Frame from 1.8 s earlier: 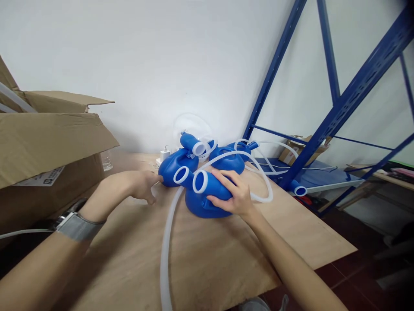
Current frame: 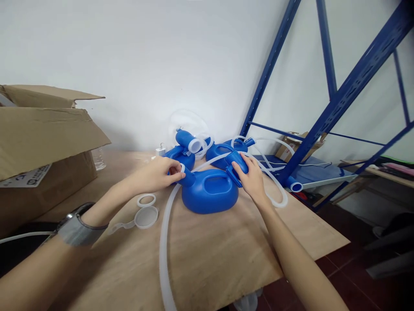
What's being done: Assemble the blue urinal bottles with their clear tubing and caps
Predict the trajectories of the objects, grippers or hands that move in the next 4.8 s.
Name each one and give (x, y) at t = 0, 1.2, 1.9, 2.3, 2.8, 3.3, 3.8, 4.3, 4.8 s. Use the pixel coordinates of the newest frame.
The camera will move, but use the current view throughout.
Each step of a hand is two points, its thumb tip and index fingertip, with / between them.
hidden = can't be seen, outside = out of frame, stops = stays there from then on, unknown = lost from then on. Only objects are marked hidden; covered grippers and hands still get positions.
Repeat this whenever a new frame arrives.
blue urinal bottle: (209, 192) (205, 194) (208, 202) (208, 205) (207, 205) stops
blue funnel cup with handle: (237, 165) (216, 167) stops
white plastic ring: (179, 171) (175, 173) (184, 180) stops
clear tube with cap connector: (279, 199) (291, 213) stops
left hand: (187, 174)/(177, 180) (183, 180)/(166, 179) (185, 191)/(176, 190) (187, 187)/(177, 191) (186, 192)/(177, 191) (185, 192)/(177, 191) (183, 192)/(177, 191) (181, 193)/(178, 192) (181, 196)/(178, 191)
right hand: (234, 161)/(239, 152) (221, 184)/(217, 176) (186, 187)/(184, 168) (183, 189)/(184, 177) (182, 189)/(184, 176) (182, 189)/(185, 178) stops

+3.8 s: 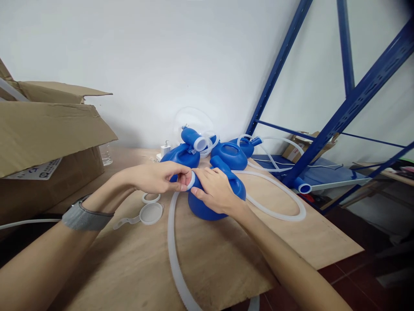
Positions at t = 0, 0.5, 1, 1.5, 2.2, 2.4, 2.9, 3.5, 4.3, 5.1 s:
blue urinal bottle: (211, 205) (210, 205) (209, 205) (210, 205) (213, 205) (215, 205) (216, 204) (216, 205) (218, 205) (219, 208)

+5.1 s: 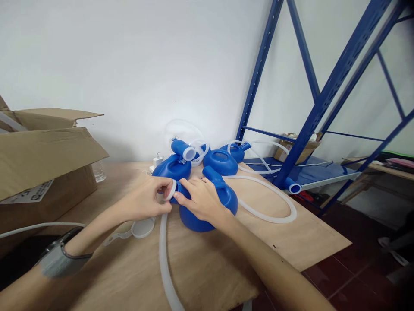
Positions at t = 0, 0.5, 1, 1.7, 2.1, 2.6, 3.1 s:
blue urinal bottle: (202, 214) (206, 205) stops
blue funnel cup with handle: (213, 176) (213, 176) (222, 163) (188, 177) stops
white plastic ring: (170, 190) (155, 205) (155, 207) stops
clear tube with cap connector: (290, 218) (290, 218) (290, 218) (231, 156) stops
left hand: (167, 200)/(162, 199) (155, 210)/(146, 215) unknown
right hand: (173, 192)/(180, 188) (221, 164)/(221, 161) (231, 167)/(228, 167) (206, 180)/(202, 171) (205, 181)/(204, 172) (211, 174)/(203, 167) (208, 179)/(201, 163)

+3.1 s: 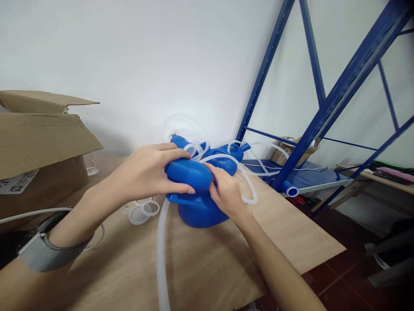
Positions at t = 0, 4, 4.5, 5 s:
blue funnel cup with handle: (190, 175) (100, 197) (113, 199) (108, 202)
clear tube with cap connector: (233, 159) (223, 214) (233, 230) (230, 237)
left hand: (195, 189)/(190, 160) (121, 190)/(135, 177) (125, 195)/(137, 175) (137, 199)/(144, 181)
right hand: (209, 178)/(202, 161) (269, 197)/(254, 182) (268, 212)/(243, 193) (253, 241)/(238, 203)

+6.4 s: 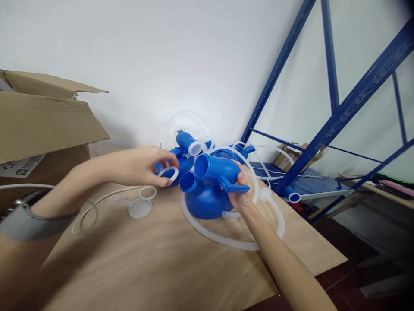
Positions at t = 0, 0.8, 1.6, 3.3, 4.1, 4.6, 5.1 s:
blue funnel cup with handle: (220, 170) (213, 177) (215, 180) (132, 210) stops
white plastic ring: (148, 193) (148, 193) hidden (178, 173) (180, 180) (185, 181) (189, 184)
white plastic ring: (168, 175) (194, 171) (195, 177) hidden hidden hidden hidden
left hand: (172, 183)/(177, 175) (198, 184)/(208, 164) (194, 183)/(208, 168) (156, 189)/(154, 193) (181, 189)/(196, 177) (189, 189)/(192, 178) (189, 191)/(188, 187)
right hand: (238, 171)/(230, 162) (229, 183)/(214, 165) (236, 172)/(213, 168) (189, 186)/(175, 181) (193, 188)/(179, 185) (206, 192)/(206, 174) (202, 181)/(207, 177)

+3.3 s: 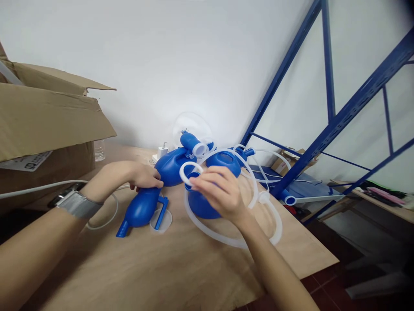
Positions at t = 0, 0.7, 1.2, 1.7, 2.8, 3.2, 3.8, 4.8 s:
blue urinal bottle: (202, 204) (202, 204) (211, 198) (211, 199) (213, 198) (214, 197) (216, 196) (231, 190)
clear cap with strap: (161, 220) (161, 220) (161, 220) (161, 220) (172, 216) (176, 215) (193, 161) (166, 193)
white plastic ring: (191, 173) (189, 179) (193, 181) (198, 184) (199, 178) stops
white plastic ring: hidden hidden hidden hidden hidden hidden (162, 190) (166, 200)
left hand: (162, 188)/(159, 191) (188, 189)/(202, 178) (195, 189)/(197, 179) (195, 191)/(194, 187) unknown
right hand: (198, 186)/(186, 181) (200, 188)/(188, 184) (210, 192)/(210, 175) (206, 182)/(211, 178) (212, 178)/(215, 178) (215, 177)/(216, 177) (217, 175)/(216, 176) (192, 211)/(189, 214)

